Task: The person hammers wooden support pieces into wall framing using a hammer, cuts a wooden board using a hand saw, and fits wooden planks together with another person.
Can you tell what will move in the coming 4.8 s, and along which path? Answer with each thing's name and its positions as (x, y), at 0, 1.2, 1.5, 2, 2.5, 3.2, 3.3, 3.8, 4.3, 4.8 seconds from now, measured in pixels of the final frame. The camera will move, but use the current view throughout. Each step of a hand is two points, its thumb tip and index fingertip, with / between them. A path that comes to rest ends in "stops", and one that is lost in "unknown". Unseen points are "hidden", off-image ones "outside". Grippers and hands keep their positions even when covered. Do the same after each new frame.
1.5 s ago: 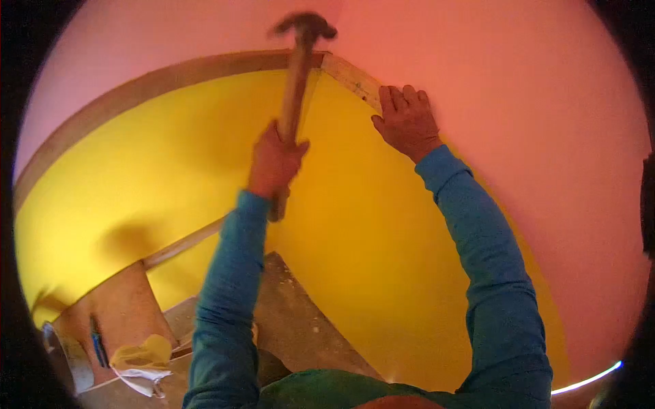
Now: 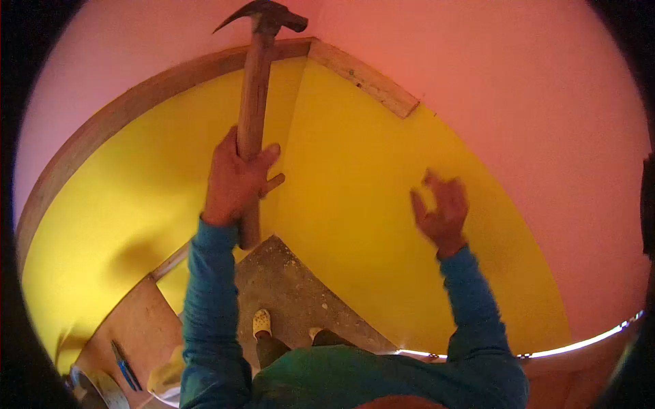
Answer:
claw hammer with wooden handle: (254, 97) hidden hidden outside outside outside outside outside hidden (103, 134)
right hand: (410, 197)/(422, 175) outside/(241, 403) unknown

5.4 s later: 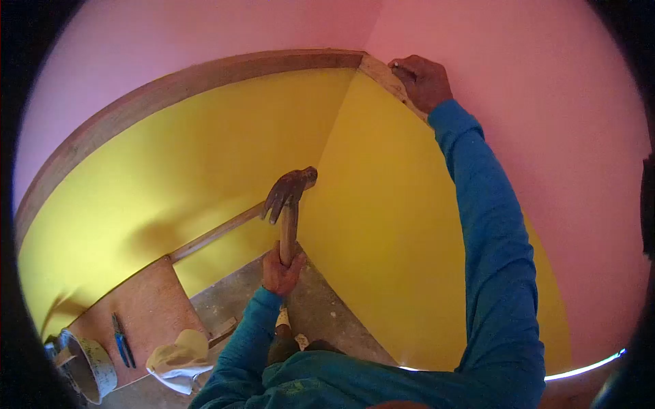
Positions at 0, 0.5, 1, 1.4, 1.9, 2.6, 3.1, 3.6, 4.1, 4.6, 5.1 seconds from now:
claw hammer with wooden handle: (289, 225) (325, 192) (345, 132) (347, 126) (356, 125) (347, 156) (348, 120) (366, 156) (373, 167) (329, 111) (318, 109)
metal nail: (394, 67) (377, 60) (375, 61) hidden hidden (373, 69) (370, 70) (366, 71) (366, 71) hidden hidden
left hand: (303, 256)/(292, 248) (337, 222)/(326, 219) (354, 161)/(342, 154) (353, 144)/(342, 139) (349, 146)/(343, 137) (344, 174)/(339, 169) (336, 142)/(332, 134) (338, 161)/(335, 153) (331, 154)/(329, 145) (312, 145)/(307, 133) (304, 138)/(298, 132)
right hand: (394, 69)/(394, 65) (371, 61)/(367, 55) (372, 64)/(364, 59) (373, 66)/(365, 63) (376, 67)/(365, 65) (378, 64)/(367, 66) (378, 61)/(368, 67) (412, 66)/(397, 54) (430, 105)/(430, 89) (435, 107)/(435, 95) (429, 105)/(429, 95)

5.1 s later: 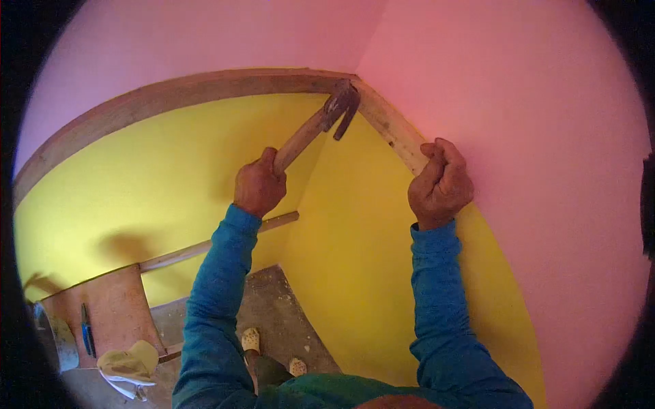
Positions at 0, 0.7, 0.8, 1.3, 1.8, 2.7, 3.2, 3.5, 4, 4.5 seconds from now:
claw hammer with wooden handle: (302, 138) (304, 143) (303, 142) (318, 176) (296, 169) (276, 137) (280, 161) (278, 204) outside outside
left hand: (281, 172)/(275, 164) (288, 171)/(284, 164) (286, 170)/(281, 164) (292, 184)/(287, 176) (281, 174)/(277, 165) (267, 167)/(261, 160) (273, 168)/(268, 159) (267, 230)/(261, 224) outside outside
right hand: (438, 153)/(440, 139) (437, 152)/(435, 141) (440, 154)/(439, 142) (432, 149)/(430, 138) (421, 142)/(418, 133) (406, 139)/(401, 129) (393, 142)/(392, 130) (380, 139)/(382, 128) (367, 123)/(375, 115) (280, 371)/(280, 362)

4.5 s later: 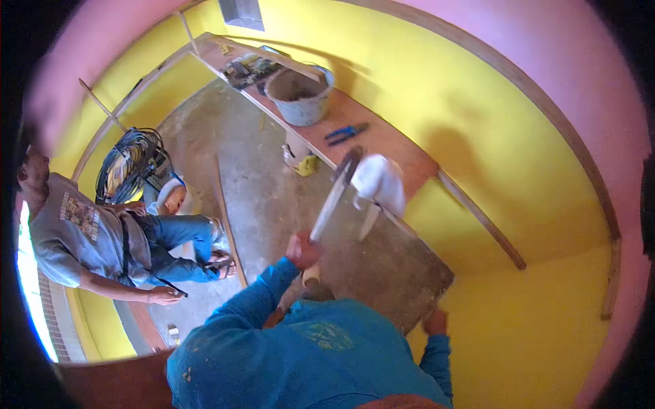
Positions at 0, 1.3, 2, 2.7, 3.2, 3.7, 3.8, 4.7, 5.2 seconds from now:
claw hammer with wooden handle: (330, 204) (353, 149) (357, 156) stops
long wooden beam: (271, 56) (271, 56) (271, 56) (271, 56) (271, 56) (278, 59) (284, 63) (284, 84) (284, 84)
left hand: (325, 245)/(317, 241) (327, 169)/(329, 162) (285, 178)/(295, 171) (217, 263)/(217, 265) (212, 242)/(214, 243) (205, 171)/(205, 172) (209, 153)/(211, 151) (235, 126)/(239, 125) (230, 130)/(233, 128)
right hand: (427, 313)/(432, 309) (315, 217)/(320, 214) (381, 235)/(393, 236) (293, 176)/(302, 173) (228, 123)/(234, 120) (315, 84)/(332, 74) (314, 85)/(331, 80) (357, 151)/(365, 155) (351, 135)/(373, 133)

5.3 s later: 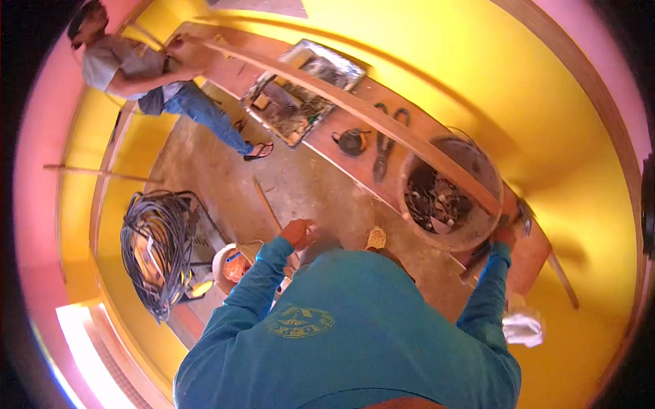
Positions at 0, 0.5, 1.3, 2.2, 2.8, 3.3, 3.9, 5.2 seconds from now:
long wooden beam: (348, 102) (348, 102) (348, 102) (345, 90) (447, 139) (503, 175) (517, 194) (591, 282)
left hand: (316, 236)/(314, 227) (287, 118)/(289, 116) (310, 187)/(309, 185) (395, 140)/(393, 115) (527, 253)/(524, 215) (563, 355)/(584, 341) (538, 284)/(544, 276) (595, 343)/(600, 325)
right hand: (493, 221)/(510, 217) (501, 261)/(516, 271) (354, 266)/(371, 252) (430, 334)/(431, 331) (545, 301)/(554, 292) (589, 364)/(594, 347) (586, 353)/(595, 346) unknown

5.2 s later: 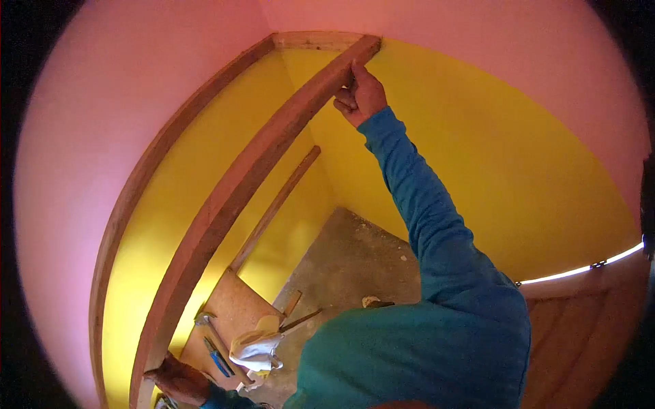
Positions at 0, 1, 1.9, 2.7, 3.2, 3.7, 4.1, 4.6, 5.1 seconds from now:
claw hammer with wooden handle: (217, 343) hidden (215, 361) (276, 297) (232, 147) (225, 150) (225, 154) (316, 160) (325, 152)
long wooden beam: (225, 199) (169, 298) (225, 241) (290, 112) (306, 98) (306, 96) (304, 95) (277, 124) (277, 125)
left hand: (144, 374)/(141, 352) (160, 377)/(155, 361) (228, 369)/(220, 370) (321, 302)/(316, 302) (326, 142)/(292, 133) (318, 150)/(291, 135) (323, 155)/(303, 139) (325, 181)/(311, 185) (343, 171)/(331, 175)
right hand: (356, 61)/(348, 73) (390, 49)/(388, 51) (379, 36)/(370, 45) (376, 39)/(374, 54) (376, 40)/(376, 55) (373, 42)/(374, 57) (370, 43)/(373, 58) (372, 41)/(370, 57) (376, 58)/(370, 65)

